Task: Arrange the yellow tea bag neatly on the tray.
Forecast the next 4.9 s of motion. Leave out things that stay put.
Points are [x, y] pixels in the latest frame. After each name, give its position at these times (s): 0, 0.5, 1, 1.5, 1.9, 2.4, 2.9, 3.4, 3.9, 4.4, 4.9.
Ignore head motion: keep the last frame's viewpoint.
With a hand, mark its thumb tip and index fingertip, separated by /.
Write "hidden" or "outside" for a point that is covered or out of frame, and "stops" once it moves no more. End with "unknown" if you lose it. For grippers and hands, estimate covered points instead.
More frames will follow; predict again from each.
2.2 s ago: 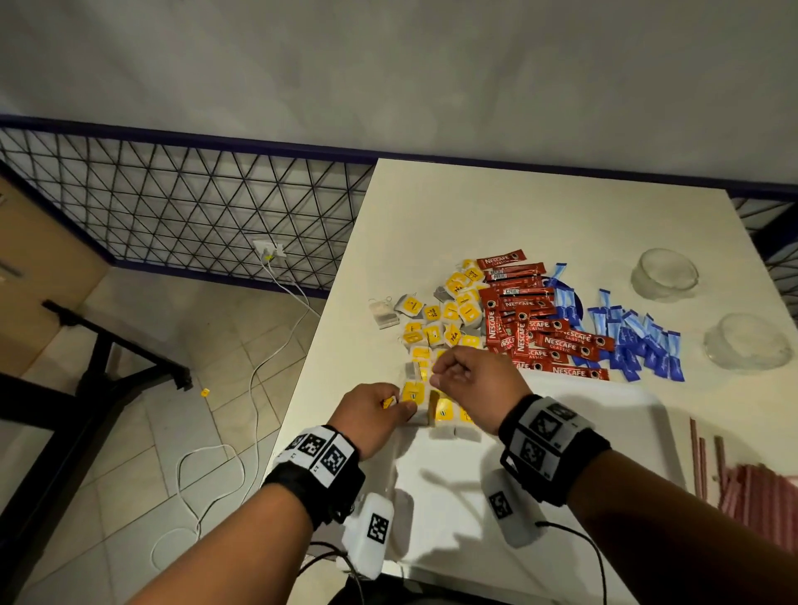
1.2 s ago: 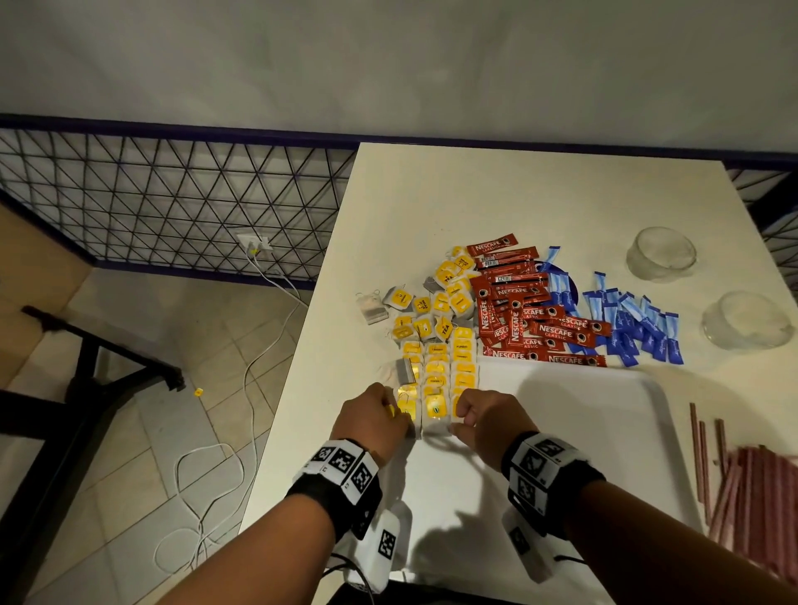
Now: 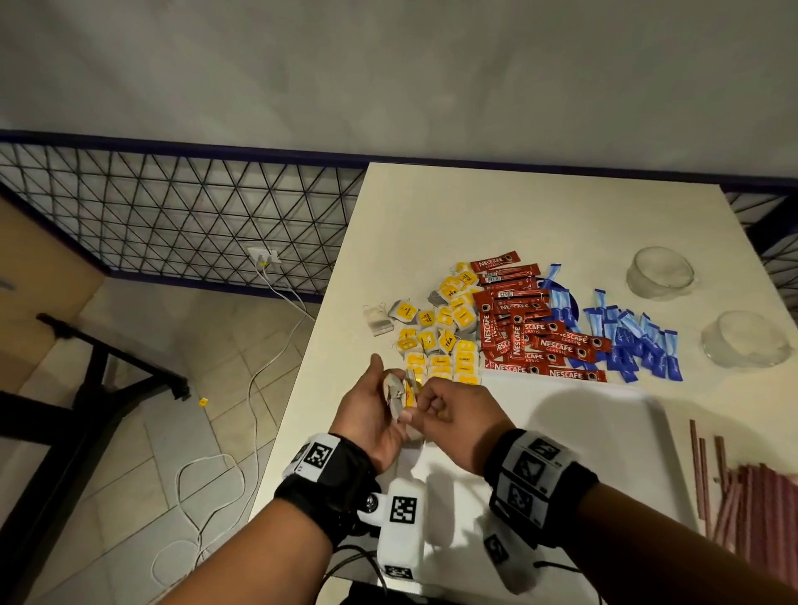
yellow-tagged tea bag: [404, 394] [438, 405] [442, 401] [447, 392] [470, 432] [468, 436] [464, 437] hidden hidden hidden [464, 441]
yellow-tagged tea bag: hidden hidden hidden hidden hidden hidden hidden [400, 435] [408, 429] [428, 420] [428, 398]
left hand: [377, 354]/[407, 378] [385, 377]/[382, 385] [447, 401]/[449, 399] [446, 394]/[439, 398] [401, 427]/[409, 431] [399, 438]/[402, 447] [402, 433]/[398, 448] [380, 375]/[427, 413] [400, 401]/[407, 412] [434, 407]/[431, 412] [431, 404]/[428, 401]
right hand: [403, 412]/[421, 414] [436, 397]/[446, 401] [445, 397]/[447, 407] [454, 397]/[473, 419] [473, 433]/[486, 449] [470, 436]/[482, 441] [467, 437]/[485, 443] [421, 442]/[419, 432] [421, 427]/[434, 434] [430, 412]/[436, 412] [438, 395]/[438, 396]

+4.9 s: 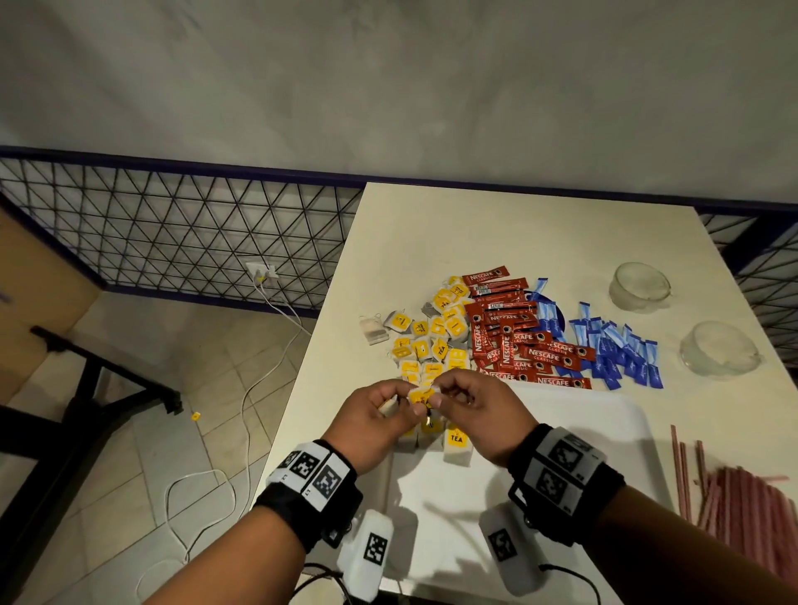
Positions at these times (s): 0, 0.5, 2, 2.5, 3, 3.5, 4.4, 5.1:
yellow-tagged tea bag: [421, 399] [428, 441] stops
yellow-tagged tea bag: hidden hidden [416, 405] [412, 415] [408, 398] [401, 441] stops
left hand: [424, 405]/[422, 403] [427, 438]/[409, 457] [420, 433]/[419, 374] [406, 411]/[403, 411] [414, 407]/[405, 413] [398, 438]/[388, 453] [388, 398]/[385, 377] [398, 378]/[395, 365]
right hand: [431, 396]/[430, 397] [466, 441]/[477, 449] [423, 412]/[429, 408] [423, 417]/[422, 380] [416, 398]/[421, 401] [457, 442]/[459, 445] [462, 440]/[464, 445] [412, 384]/[407, 376]

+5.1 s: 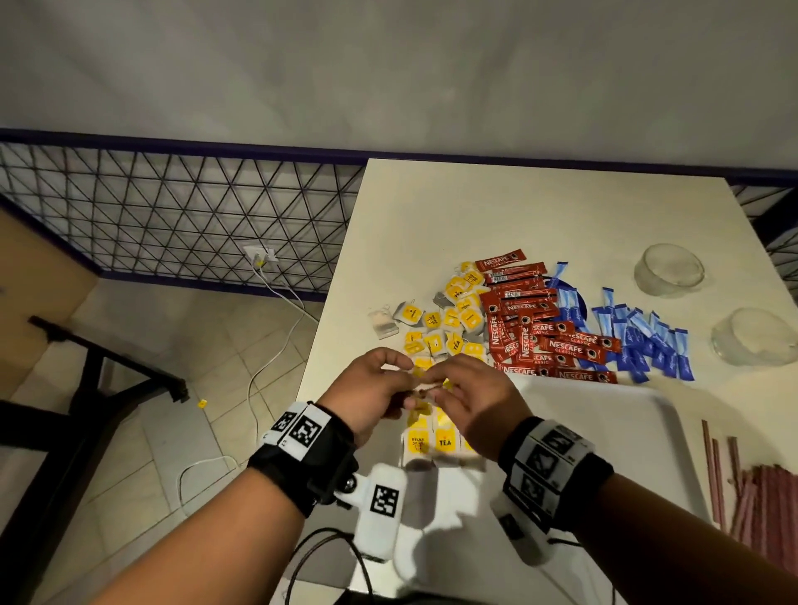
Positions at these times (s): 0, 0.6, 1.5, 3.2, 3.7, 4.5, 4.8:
yellow-tagged tea bag: [424, 384] [452, 426] [476, 458] [466, 479] [466, 479] hidden hidden
bunch of yellow tea bags: [461, 283] [461, 283] [461, 283] hidden hidden [533, 422] [562, 446]
left hand: [414, 382]/[410, 368] [432, 431]/[424, 449] [396, 478]/[399, 474] unknown
right hand: [429, 390]/[423, 379] [458, 432]/[469, 442] [477, 472]/[493, 463] unknown

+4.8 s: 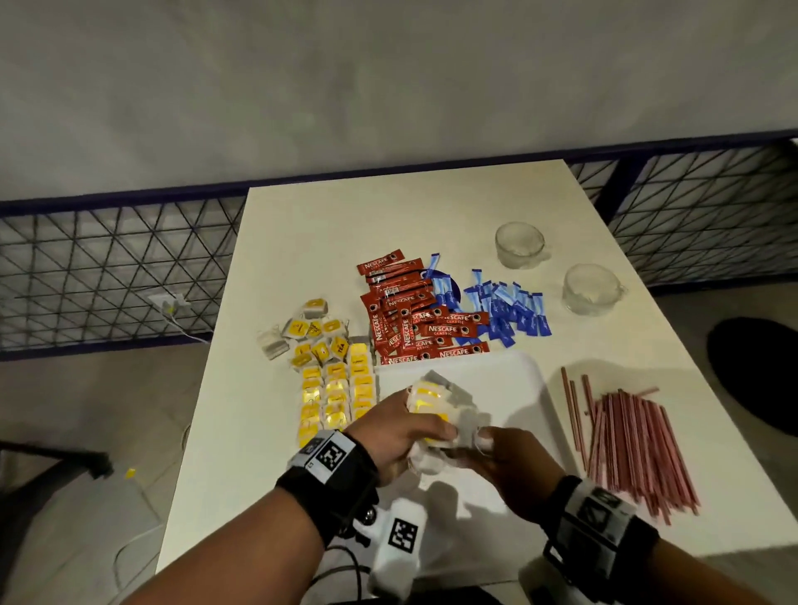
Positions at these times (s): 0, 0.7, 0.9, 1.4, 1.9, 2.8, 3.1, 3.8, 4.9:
bunch of yellow tea bags: [439, 418] [376, 442] [363, 445] [310, 447] [247, 464] [230, 488] [237, 487] [302, 464] [293, 436]
yellow-tagged tea bag: [480, 438] [428, 397] [378, 437] [327, 433] [332, 465] [324, 465] [316, 471] [299, 479] [299, 479]
yellow-tagged tea bag: hidden hidden hidden hidden hidden hidden hidden [302, 428] [309, 398]
left hand: [456, 441]/[466, 415] [391, 479]/[397, 450] [374, 480]/[374, 458] [318, 489]/[329, 457] [253, 502]/[277, 451] [233, 521]/[256, 473] [244, 512]/[260, 480] [302, 489]/[308, 453] [301, 457]/[306, 428]
right hand: [449, 458]/[451, 463] [415, 387]/[394, 389] [366, 386]/[349, 393] [338, 419]/[333, 418] [347, 446]/[347, 446] [339, 448]/[347, 440] [324, 452]/[327, 444] [303, 407]/[303, 405] [313, 383]/[314, 374]

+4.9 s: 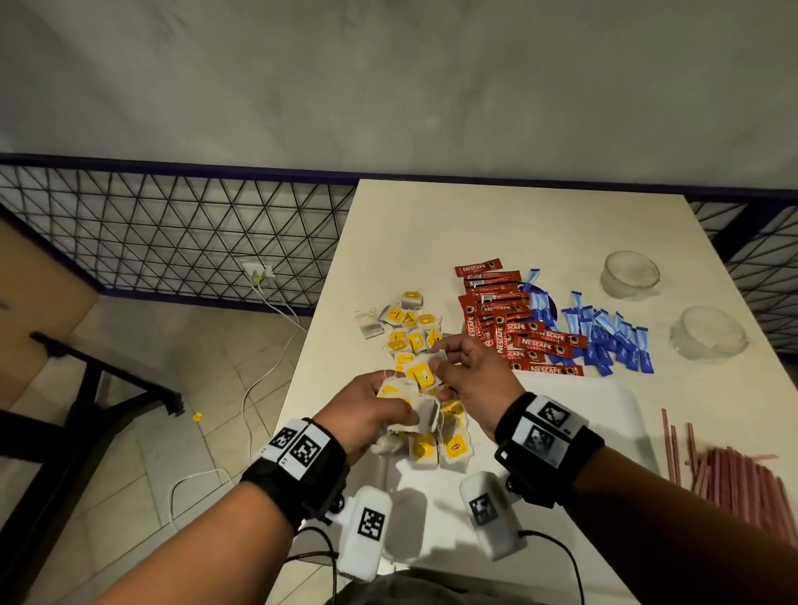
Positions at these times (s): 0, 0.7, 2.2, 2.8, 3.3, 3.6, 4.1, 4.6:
bunch of yellow tea bags: [404, 404] [382, 387] [361, 462] [391, 464] [386, 460] [385, 433] [369, 389] [410, 398]
yellow-tagged tea bag: hidden hidden hidden hidden [461, 418] [448, 390] [409, 371] [447, 411]
left hand: [420, 423]/[427, 398] [390, 405]/[407, 369] [367, 480]/[375, 463] [387, 475]/[398, 456] [384, 464]/[400, 449] [388, 449]/[415, 416] [385, 411]/[393, 386] [412, 411]/[408, 402]
right hand: [429, 360]/[433, 352] [431, 366]/[435, 361] [414, 401]/[419, 400] [458, 437]/[445, 408] [456, 424]/[454, 421] [457, 393]/[449, 377] [408, 390]/[415, 379] [442, 408]/[448, 396]

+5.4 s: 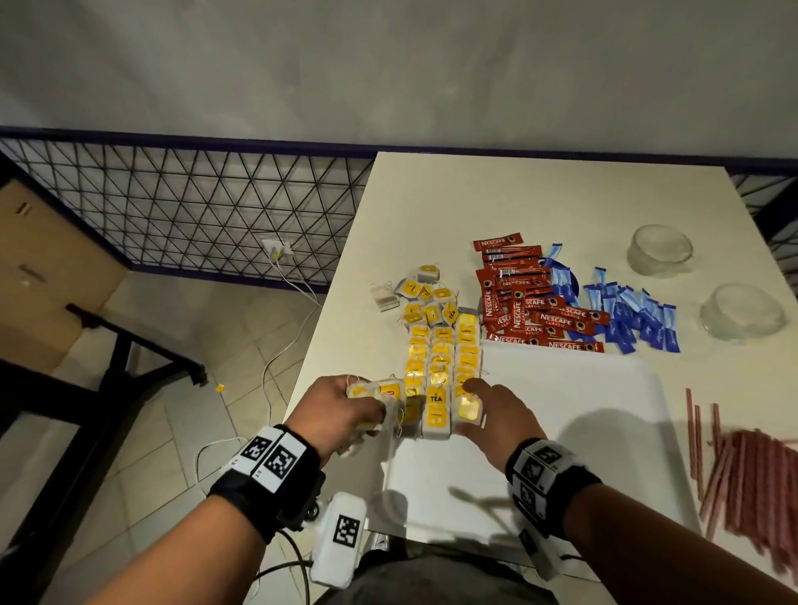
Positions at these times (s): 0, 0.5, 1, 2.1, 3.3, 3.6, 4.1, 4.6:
bunch of yellow tea bags: [375, 402] [374, 407] [396, 415] [382, 439] [402, 431] [383, 430] [380, 428] [376, 410]
yellow-tagged tea bag: [468, 408] [466, 413] hidden [464, 426] hidden hidden hidden hidden
yellow-tagged tea bag: hidden hidden hidden hidden hidden [413, 419] [403, 410] [427, 394]
left hand: [383, 417]/[375, 408] [378, 422]/[376, 411] [400, 427]/[400, 414] [386, 450]/[405, 433] [405, 443]/[411, 427] [413, 381]/[412, 401] [406, 372]/[409, 387] [388, 372]/[380, 388]
right hand: [454, 420]/[463, 379] [466, 429]/[466, 411] [429, 396]/[425, 381] [472, 413]/[472, 419] [429, 412]/[426, 406] [421, 415]/[407, 394] [414, 416]/[397, 395] [420, 398]/[436, 391]

